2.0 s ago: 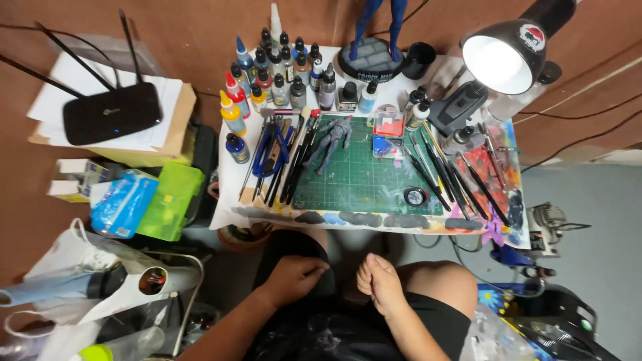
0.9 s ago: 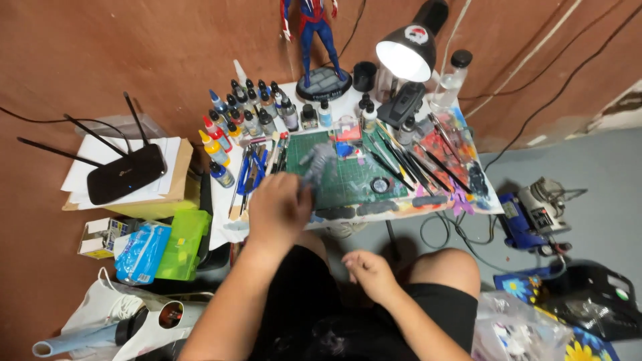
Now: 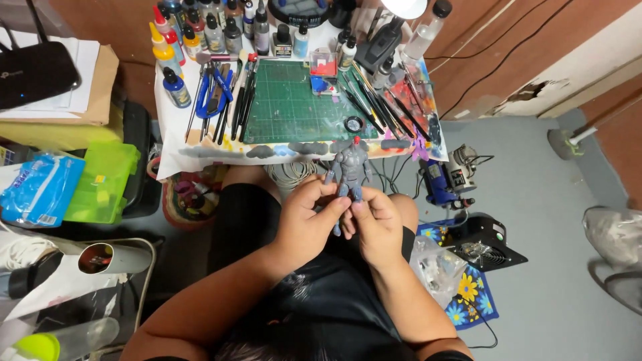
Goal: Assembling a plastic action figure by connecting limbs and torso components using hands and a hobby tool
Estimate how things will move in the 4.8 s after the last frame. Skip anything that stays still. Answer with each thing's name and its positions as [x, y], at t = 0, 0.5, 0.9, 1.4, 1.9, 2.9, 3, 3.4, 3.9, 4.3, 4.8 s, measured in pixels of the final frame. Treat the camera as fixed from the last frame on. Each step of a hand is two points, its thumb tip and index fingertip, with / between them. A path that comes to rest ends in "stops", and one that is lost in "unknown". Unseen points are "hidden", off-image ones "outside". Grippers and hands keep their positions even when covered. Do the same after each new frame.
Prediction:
gray headless action figure: [351, 175] [353, 174] [351, 178] [353, 179] [346, 184] [348, 185] [348, 186] [349, 188] [344, 184] stops
right hand: [357, 202]/[349, 191] [364, 199]/[352, 206] [366, 203]/[354, 207] [365, 202]/[350, 207] [353, 207]/[343, 207] [346, 204]/[350, 200] [347, 205]/[351, 202] [361, 202]/[346, 211] [349, 207]/[340, 203] stops

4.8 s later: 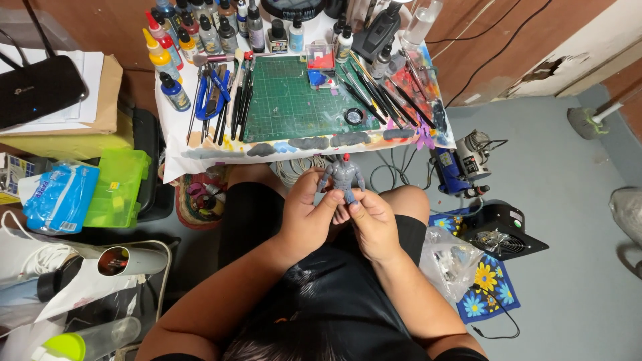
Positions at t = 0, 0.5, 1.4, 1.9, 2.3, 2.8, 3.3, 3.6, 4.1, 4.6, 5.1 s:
gray headless action figure: [343, 182] [342, 181] [355, 172] [366, 183] [368, 189] [361, 185] [347, 180] [347, 178] [340, 184] [338, 183] [340, 188]
left hand: [347, 193]/[342, 188] [350, 194]/[345, 184] [344, 195]/[338, 181] [351, 206]/[349, 194] [352, 207]/[350, 199] [353, 201]/[353, 180] [349, 196]/[338, 182] [349, 197]/[339, 183] [344, 190]/[335, 167] [342, 186]/[336, 169] [343, 186]/[341, 176]
right hand: [353, 198]/[340, 199] [352, 198]/[342, 199] [366, 187]/[356, 182] [364, 185]/[359, 181] [363, 190]/[358, 185] [350, 187]/[349, 178] [355, 170]/[344, 170] [358, 172]/[346, 170] [349, 184]/[352, 174] [349, 184]/[354, 181] [360, 185]/[352, 179]

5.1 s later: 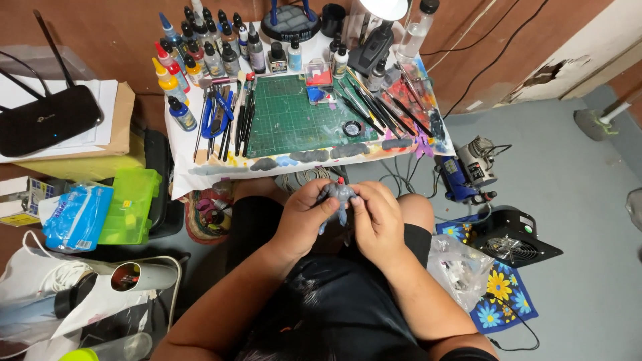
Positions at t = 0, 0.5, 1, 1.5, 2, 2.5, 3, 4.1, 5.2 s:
gray headless action figure: [338, 198] [338, 196] [339, 198] [340, 197] [346, 201] [348, 207] [349, 209] [347, 212] [348, 215]

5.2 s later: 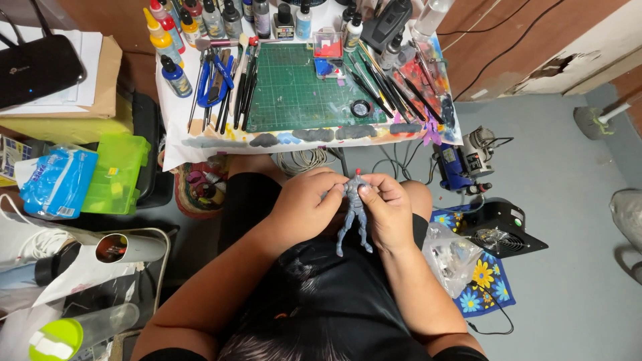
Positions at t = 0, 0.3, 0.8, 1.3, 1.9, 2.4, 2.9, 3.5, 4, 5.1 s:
gray headless action figure: [355, 201] [359, 192] [363, 203] [368, 205] [369, 207] [369, 204] [369, 200] [368, 197] [369, 196] [367, 190]
left hand: [343, 185]/[351, 184] [351, 196]/[349, 187] [363, 208]/[365, 219] [366, 217]/[363, 211] [366, 217]/[361, 211] [367, 215]/[359, 210] [364, 211]/[353, 206] [360, 197]/[358, 188] [362, 199]/[355, 192] [352, 191]/[354, 183]
right hand: [361, 185]/[361, 177] [366, 192]/[366, 177] [382, 220]/[384, 201] [382, 221]/[382, 200] [380, 218]/[378, 199] [382, 211]/[377, 195] [381, 203]/[377, 190] [377, 199]/[374, 186] [377, 197]/[375, 184] [389, 182]/[380, 172]

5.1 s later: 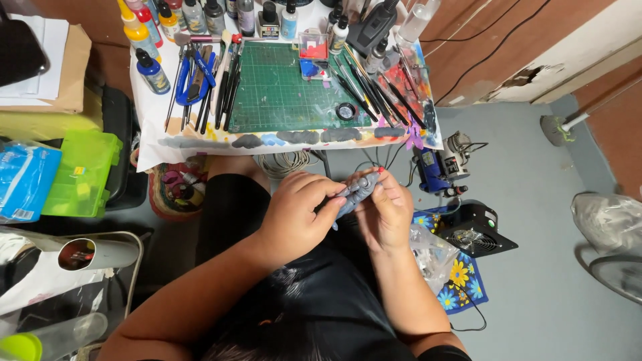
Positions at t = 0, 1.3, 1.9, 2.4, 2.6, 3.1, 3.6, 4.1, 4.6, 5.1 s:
gray headless action figure: [356, 194] [339, 188] [342, 191] [345, 198] [345, 206] [342, 193] [334, 190] stops
left hand: [342, 194]/[344, 186] [338, 191]/[337, 173] [340, 194]/[341, 178] [343, 203]/[348, 185] [343, 211]/[348, 194] [337, 189]/[334, 179] [331, 181]/[330, 182] [335, 188]/[337, 174] [329, 170]/[331, 178] [340, 183]/[334, 179]
right hand: [377, 185]/[368, 174] [349, 194]/[355, 184] [352, 197]/[353, 186] [353, 207]/[359, 196] [358, 204]/[359, 195] [356, 191]/[356, 182] [332, 200]/[324, 202] [327, 194]/[322, 195] [324, 205]/[321, 190] [335, 197]/[332, 195]

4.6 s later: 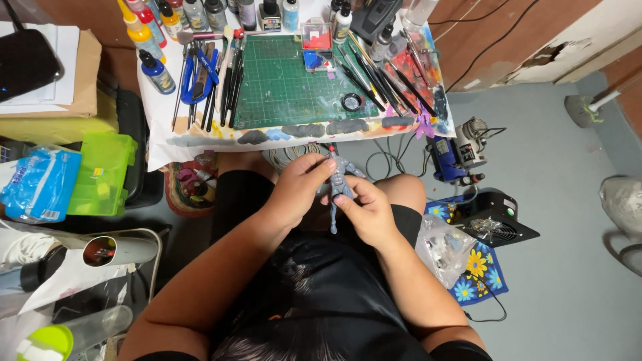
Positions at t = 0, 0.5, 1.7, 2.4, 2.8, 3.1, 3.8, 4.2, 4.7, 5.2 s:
gray headless action figure: [337, 180] [341, 183] [339, 187] [338, 186] [349, 188] [364, 198] [363, 211] [352, 179] [351, 168] [358, 179]
left hand: [335, 162]/[337, 170] [345, 175]/[340, 171] [343, 180]/[344, 165] [340, 178]/[341, 167] [348, 188]/[349, 176] [357, 206]/[355, 175] [359, 203]/[369, 207] [349, 182]/[343, 170] [357, 175]/[356, 154] [354, 185]/[357, 164]
right hand: [330, 197]/[327, 182] [342, 189]/[339, 187] [343, 192]/[341, 185] [338, 194]/[335, 183] [349, 192]/[357, 177] [368, 197]/[372, 179] [381, 200]/[373, 193] [349, 203]/[355, 182] [350, 199]/[344, 192] [361, 200]/[349, 193]

